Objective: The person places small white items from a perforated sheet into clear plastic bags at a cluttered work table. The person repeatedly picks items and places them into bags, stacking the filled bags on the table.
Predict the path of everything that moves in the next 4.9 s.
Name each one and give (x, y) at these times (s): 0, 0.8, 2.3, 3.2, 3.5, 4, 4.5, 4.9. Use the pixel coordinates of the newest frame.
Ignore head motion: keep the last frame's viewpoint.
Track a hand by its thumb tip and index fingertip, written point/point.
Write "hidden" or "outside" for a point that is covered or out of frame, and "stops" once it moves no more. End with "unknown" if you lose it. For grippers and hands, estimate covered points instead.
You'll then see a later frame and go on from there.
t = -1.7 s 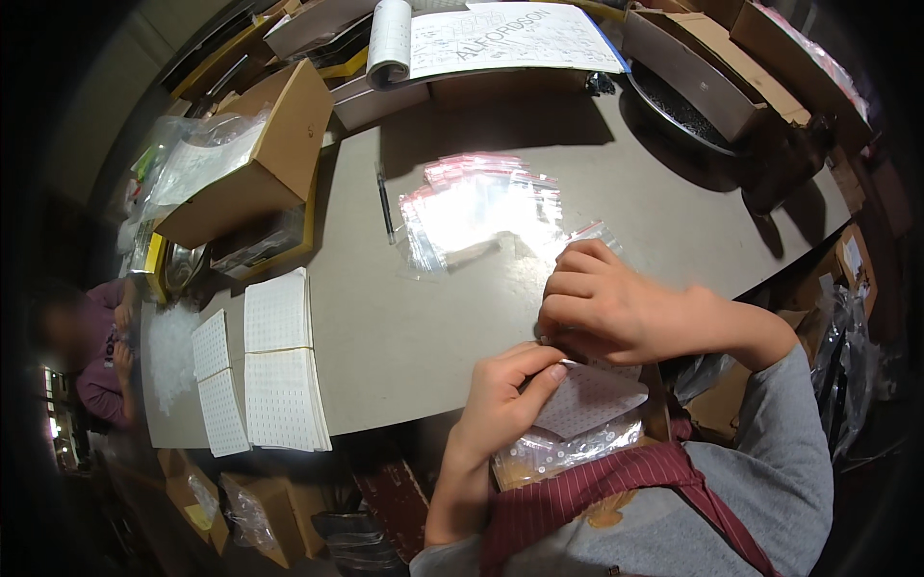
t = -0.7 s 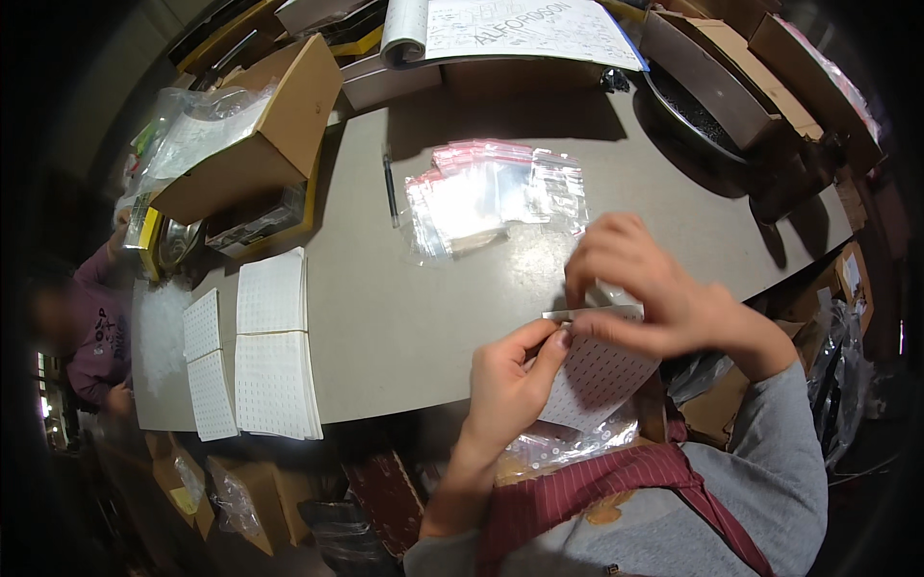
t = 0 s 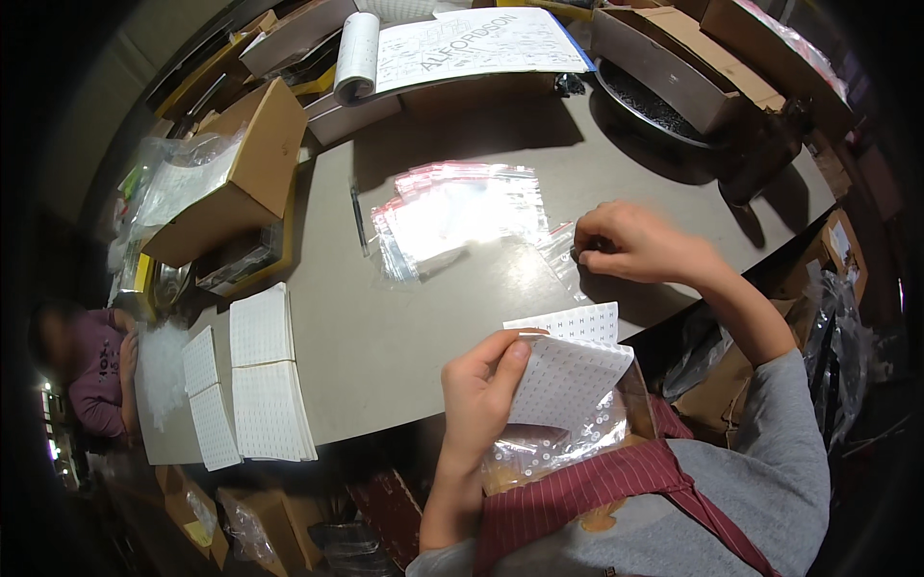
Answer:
white perforated sticker sheet: (566, 368) (545, 351) (423, 423) (540, 399) (542, 401) (549, 390) (548, 378) (550, 397)
small clear zip bag: (566, 260) (588, 254) hidden hidden hidden hidden hidden hidden
left hand: (520, 344)/(537, 337) (485, 339)/(502, 325) (343, 456)/(361, 437) (477, 397)/(475, 380) (485, 379)/(484, 390) (508, 366)/(501, 366) (508, 375)/(499, 362) (520, 381)/(514, 366)
right hand: (591, 259)/(592, 247) (621, 329)/(616, 318) (607, 334)/(610, 281) (575, 394)/(558, 348) (585, 372)/(569, 346) (579, 349)/(569, 330) (583, 354)/(584, 348) (583, 369)/(581, 365)

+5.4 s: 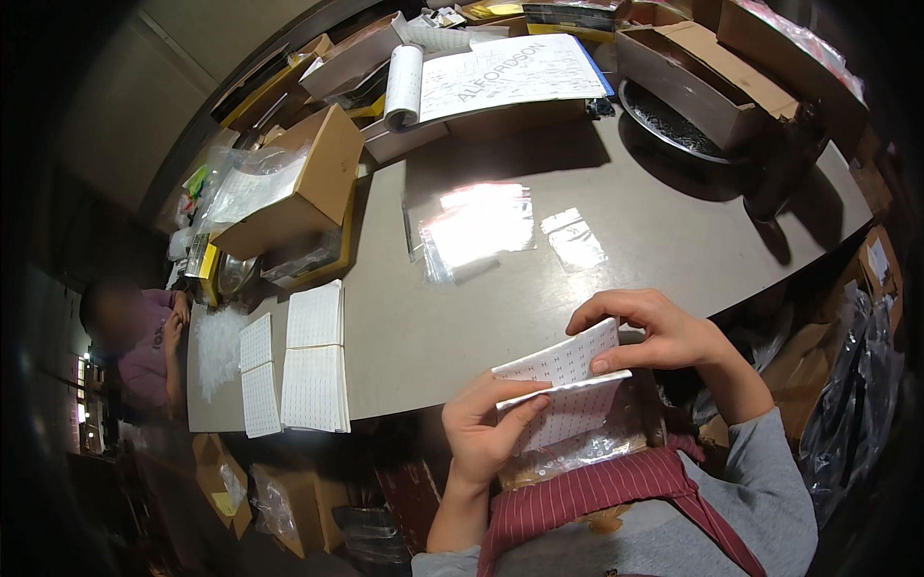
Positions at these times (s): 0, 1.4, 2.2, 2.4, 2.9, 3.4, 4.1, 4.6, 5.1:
white perforated sticker sheet: (566, 387) (555, 389) (554, 371) (554, 370) (536, 373) (534, 367) (534, 367) (533, 360) (540, 370)
small clear zip bag: (573, 239) (573, 239) (573, 239) (573, 239) (573, 239) (564, 237) (552, 234) (576, 216) (576, 216)
small clear zip bag: hidden hidden hidden hidden hidden hidden hidden (529, 230) (560, 256)
left hand: (540, 398)/(539, 381) (520, 390)/(527, 371) (531, 370)/(533, 354) (535, 367)/(535, 352) (516, 346)/(517, 334) (511, 341)/(511, 330) (511, 343)/(511, 333) (505, 338)/(506, 328) (520, 349)/(518, 337)
right hand: (596, 370)/(579, 330) (590, 360)/(591, 351) (612, 328)/(588, 303) (612, 317)/(588, 291) (598, 337)/(584, 323) (585, 241)/(588, 232) (578, 247)/(581, 234) (554, 261)/(543, 224) (590, 307)/(575, 257)

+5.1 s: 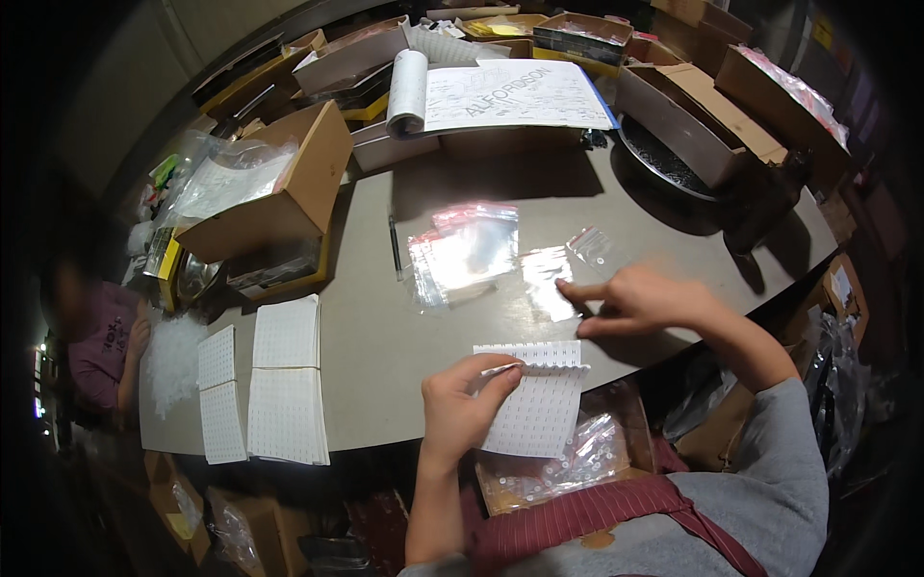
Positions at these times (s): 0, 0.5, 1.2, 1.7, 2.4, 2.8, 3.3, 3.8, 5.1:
white perforated sticker sheet: (536, 398) (551, 432) (556, 432) (556, 429) (560, 428) (556, 429) (558, 430) (555, 430) (542, 397)
small clear zip bag: (549, 283) (513, 325) stops
small clear zip bag: hidden hidden (487, 242) (482, 249) (556, 268) (544, 254) (563, 250) (563, 250) (576, 293)
left hand: (515, 377)/(512, 364) (537, 425)/(543, 407) (546, 421)/(548, 407) (546, 417)/(545, 404) (546, 422)/(546, 404) (543, 413)/(544, 404) (547, 416)/(547, 404) (539, 415)/(540, 403) (514, 390)/(512, 377)
right hand: (582, 335)/(564, 284) (539, 325)/(527, 312) (505, 360)/(476, 337) (505, 268)/(476, 228) (580, 270)/(556, 227) (546, 251)/(530, 231) (551, 240)/(562, 206) (547, 204)/(534, 181) (580, 289)/(574, 264)

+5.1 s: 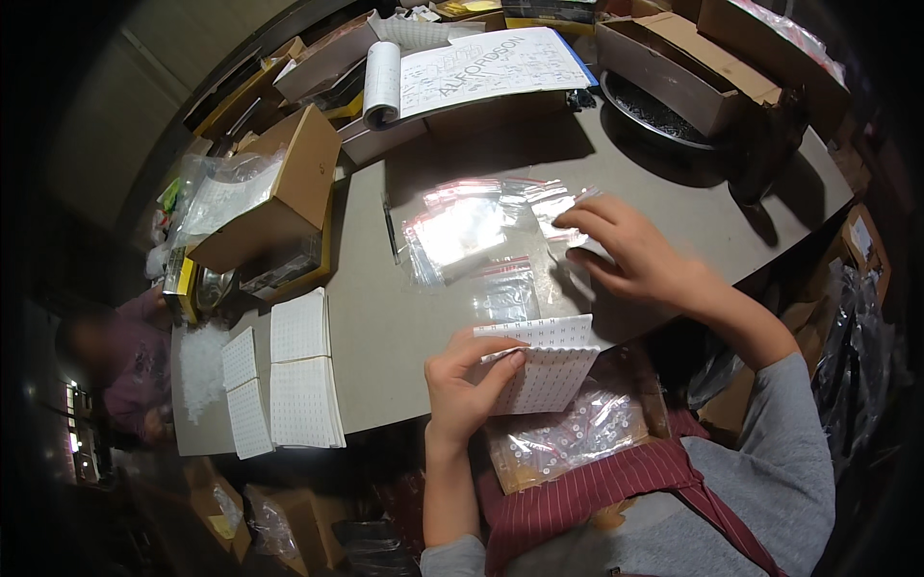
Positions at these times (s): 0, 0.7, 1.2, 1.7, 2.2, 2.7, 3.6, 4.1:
white perforated sticker sheet: (546, 365) (554, 371) (560, 378) (574, 395) (566, 395) (557, 417) (534, 413) (549, 391)
small clear zip bag: (505, 290) (505, 290) (505, 290) (505, 290) (494, 311) (507, 316) (518, 330) (518, 330)
small clear zip bag: (575, 257) (571, 298) (577, 301) (570, 313) (584, 330) (584, 330) hidden hidden
left hand: (516, 360)/(514, 347) (530, 362)/(522, 351) (539, 360)/(530, 351) (558, 390)/(556, 386) (553, 388)/(551, 385) (537, 411)/(536, 401) (501, 421)/(501, 407) (521, 379)/(519, 371)
right hand: (575, 252)/(566, 227) (609, 312)/(590, 288) (606, 360)/(598, 343) (593, 313)/(590, 296) (521, 301)/(520, 287) (534, 315)/(533, 283) (638, 378)/(616, 367) (616, 357)/(614, 346)

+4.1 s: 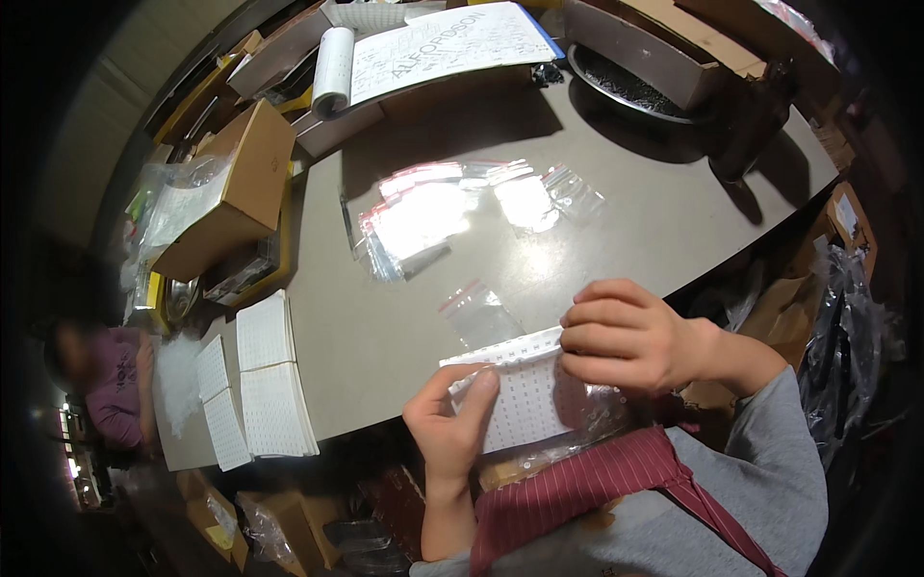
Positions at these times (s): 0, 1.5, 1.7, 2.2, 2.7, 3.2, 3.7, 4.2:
white perforated sticker sheet: (520, 389) (508, 420) (517, 413) (524, 402) (515, 413) (528, 404) stops
small clear zip bag: hidden (469, 278) (494, 247) (503, 257) (503, 257) (522, 257) stops
left hand: (490, 377)/(487, 368) (477, 426)/(475, 413) (489, 423)/(486, 410) (493, 405)/(487, 394) (495, 393)/(490, 382) (497, 402)/(494, 388) (502, 414)/(501, 399) (495, 417)/(495, 405)
right hand: (590, 350)/(588, 339) (487, 282)/(491, 267) (504, 254)/(504, 244) (548, 331)/(507, 315) (549, 386)/(527, 373) (552, 251)/(553, 233) (503, 320)/(499, 308) (550, 377)/(524, 359)

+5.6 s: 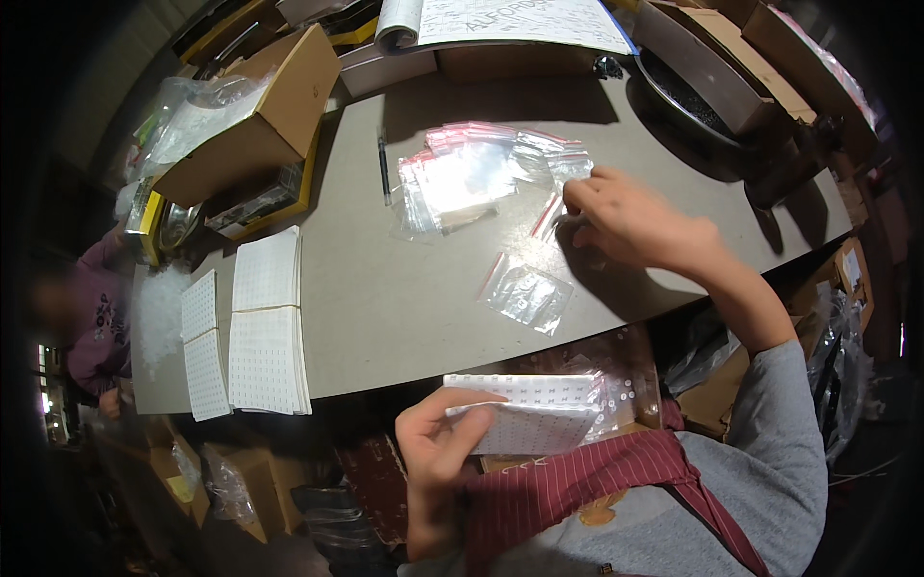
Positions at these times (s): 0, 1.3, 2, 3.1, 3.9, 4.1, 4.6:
white perforated sticker sheet: (527, 413) (561, 358) (563, 347) hidden (499, 433) (503, 449) (619, 400)
small clear zip bag: (572, 164) (572, 164) (567, 174) (593, 240) (624, 233) (624, 229) (599, 216)
small clear zip bag: hidden hidden hidden (587, 268) (594, 279) (588, 280) (553, 256)
left hand: (482, 416)/(492, 399) (547, 367)/(557, 346) (533, 342)/(537, 328) (592, 379)/(587, 375) (567, 410)/(555, 399) (569, 405)/(556, 398) (610, 369)/(601, 367)
right hand: (589, 230)/(587, 213) (592, 340)/(574, 316) (590, 197)/(585, 187) (657, 273)/(659, 261) (686, 279)/(687, 263) (683, 267)/(679, 255) (605, 203)/(604, 202)

